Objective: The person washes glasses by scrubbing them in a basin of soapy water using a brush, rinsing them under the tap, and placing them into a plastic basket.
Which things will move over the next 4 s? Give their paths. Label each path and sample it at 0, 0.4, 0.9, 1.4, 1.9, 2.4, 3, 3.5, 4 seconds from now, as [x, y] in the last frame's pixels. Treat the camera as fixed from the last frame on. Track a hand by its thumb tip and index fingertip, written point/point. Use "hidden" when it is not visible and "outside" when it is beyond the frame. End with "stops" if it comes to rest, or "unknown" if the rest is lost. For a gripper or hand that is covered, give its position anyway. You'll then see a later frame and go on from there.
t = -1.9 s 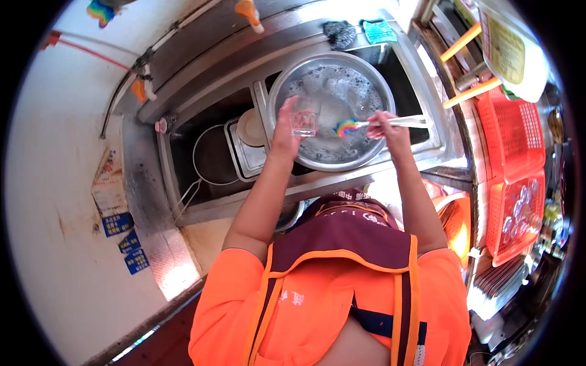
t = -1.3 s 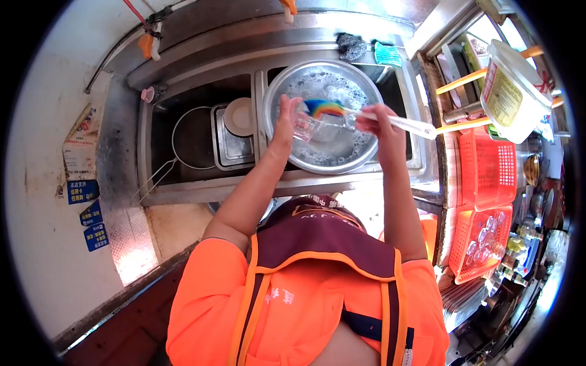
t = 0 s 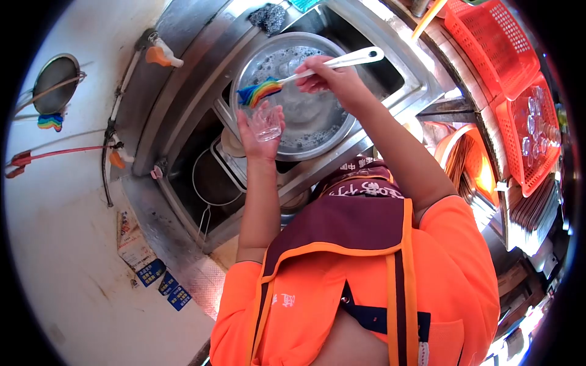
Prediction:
rainbow sponge brush with white handle: [309, 73] [325, 76] [338, 92] [340, 116] [340, 114] [341, 116] [343, 123] [348, 126] [223, 140]
clear drinking glass: [266, 124] [268, 124] [271, 123] [291, 101] [294, 111] [301, 110] [288, 107] [293, 110] hidden
left hand: [236, 111]/[267, 102] [238, 111]/[270, 103] [244, 108]/[266, 102] [297, 109]/[278, 85] [303, 120]/[285, 89] [308, 118]/[294, 95] [300, 115]/[280, 97] [307, 111]/[285, 96] [319, 108]/[293, 96]
right hand: [312, 59]/[303, 71] [331, 59]/[318, 72] [328, 91]/[331, 94] [333, 111]/[336, 110] [334, 110]/[336, 109] [334, 112]/[336, 110] [337, 125]/[337, 114] [365, 130]/[342, 124] [369, 114]/[349, 99]

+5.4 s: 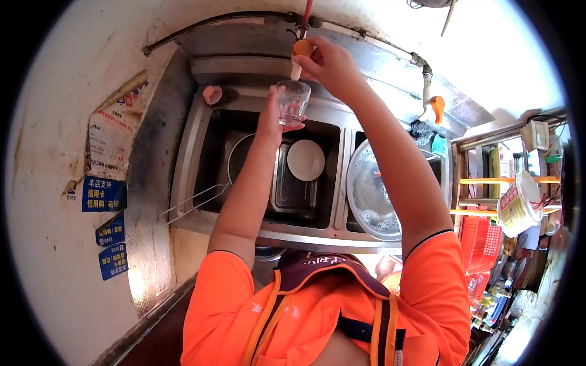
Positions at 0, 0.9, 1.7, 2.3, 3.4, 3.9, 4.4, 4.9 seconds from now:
clear drinking glass: [292, 102] [304, 92] [296, 99] [304, 96] [287, 114] [299, 95] stops
left hand: [271, 87]/[284, 89] [314, 105]/[298, 75] [300, 113]/[294, 85] [308, 111]/[297, 86] [273, 107]/[295, 98] [301, 114]/[305, 81] [301, 114]/[297, 85] [303, 115]/[300, 86]
right hand: [296, 57]/[307, 40] [308, 59]/[301, 39] [309, 60]/[303, 40] [308, 59]/[304, 42] [306, 63]/[305, 46] [306, 62]/[305, 50] [308, 62]/[302, 44] [312, 57]/[306, 52]

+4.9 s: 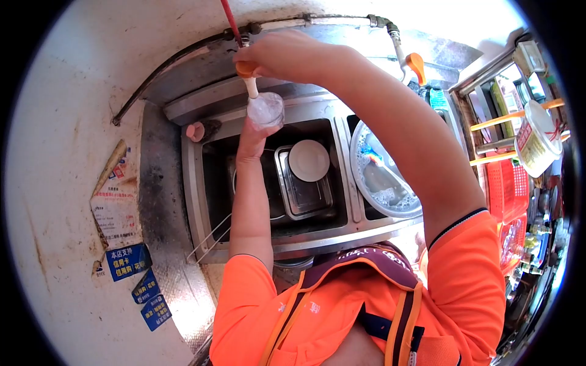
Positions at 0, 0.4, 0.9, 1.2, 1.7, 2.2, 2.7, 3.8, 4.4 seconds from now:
rainbow sponge brush with white handle: [385, 170] [385, 170] [385, 170] [385, 170] [385, 170] [385, 170] [385, 170] [392, 178] [447, 198]
clear drinking glass: [266, 111] [263, 111] [270, 116] [276, 123] [299, 130] [488, 199] [505, 236] stops
left hand: [280, 126]/[267, 97] [275, 124]/[262, 95] [265, 111]/[264, 95] [264, 104]/[275, 106] [283, 114]/[290, 117] [492, 193]/[485, 178] [489, 217]/[485, 212] [402, 151]/[412, 129] [386, 169]/[386, 146]
right hand: [258, 69]/[250, 67] [256, 75]/[246, 65] [242, 73]/[249, 87] [243, 76]/[248, 91] [367, 128]/[364, 128] [490, 210]/[495, 194] [509, 241]/[515, 240] [402, 186]/[405, 182] [458, 202]/[459, 197]

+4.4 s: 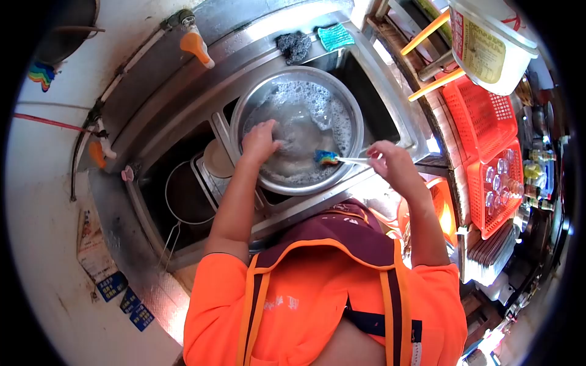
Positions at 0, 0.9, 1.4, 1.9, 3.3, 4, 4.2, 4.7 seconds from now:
rainbow sponge brush with white handle: [353, 160] [332, 132] [307, 128] [287, 96] [303, 90] [279, 95] [305, 112] [284, 109]
clear drinking glass: [278, 140] [293, 141] [274, 149] [277, 151] [278, 144] [269, 147] [268, 141] [277, 145]
left hand: [279, 145]/[273, 120] [309, 155]/[280, 125] [291, 164]/[265, 128] [286, 164]/[262, 124] [296, 155]/[267, 120] [285, 169]/[264, 122] [286, 156]/[254, 120] [294, 168]/[277, 121]
right hand: [371, 162]/[372, 154] [319, 132]/[315, 135] [287, 147]/[292, 149] [265, 97]/[276, 100] [281, 80]/[290, 92] [250, 96]/[267, 100] [280, 115]/[293, 130] [255, 132]/[275, 135]

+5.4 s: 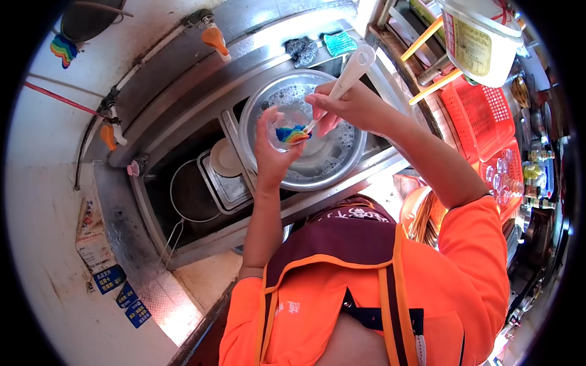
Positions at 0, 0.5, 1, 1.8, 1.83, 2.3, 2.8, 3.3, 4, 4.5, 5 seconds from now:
rainbow sponge brush with white handle: [327, 102] [311, 106] [316, 100] [294, 86] [292, 89] [304, 76] [346, 102] [339, 141] [360, 125] [359, 114] [365, 130]
clear drinking glass: [287, 129] [294, 138] [284, 137] [307, 141] [307, 141] [300, 141] [298, 128] [284, 133] [285, 121] [292, 125] [297, 138]
left hand: [305, 144]/[276, 110] [308, 165]/[292, 119] [302, 154]/[274, 114] [315, 173]/[307, 119] [314, 173]/[307, 119] [308, 172]/[302, 116] [301, 141]/[290, 102] [285, 149]/[280, 114] [286, 139]/[275, 98] [291, 142]/[288, 97] [299, 152]/[296, 118]
right hand: [307, 96]/[318, 114] [292, 118]/[301, 125] [301, 86]/[316, 97] [266, 90]/[284, 98] [268, 101]/[287, 107] [276, 66]/[295, 76] [341, 83]/[333, 100] [331, 140]/[335, 144] [353, 115]/[345, 123] [367, 102]/[355, 110] [357, 120]/[354, 132]

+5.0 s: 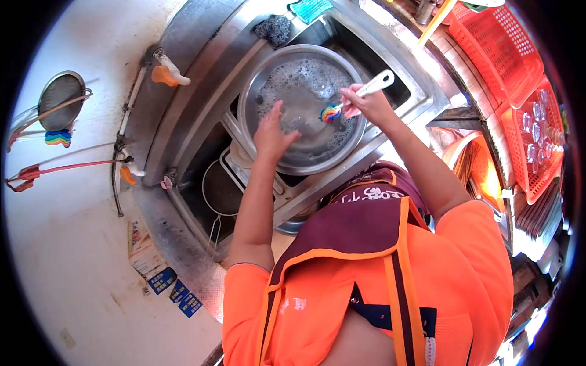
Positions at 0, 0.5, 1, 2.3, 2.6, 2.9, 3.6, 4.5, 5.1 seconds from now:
rainbow sponge brush with white handle: [355, 97] [355, 111] [343, 112] [346, 97] [321, 75] [348, 104] [346, 95] [313, 80] [337, 84]
clear drinking glass: [290, 124] [309, 117] [311, 114] [260, 100] [265, 116] [266, 121] stops
left hand: [297, 136]/[283, 103] [309, 132]/[297, 103] [317, 125]/[295, 99] [279, 114]/[243, 85] [277, 110]/[263, 92] [238, 110]/[262, 101] [240, 113]/[264, 108] [238, 111]/[266, 99] [234, 108]/[264, 96]
right hand: [342, 90]/[345, 102] [344, 109]/[348, 114] [336, 109]/[343, 111] [335, 89]/[331, 96] [323, 62]/[313, 73] [334, 103]/[337, 111] [343, 86]/[338, 96] [319, 66]/[309, 77] [333, 75]/[326, 85]

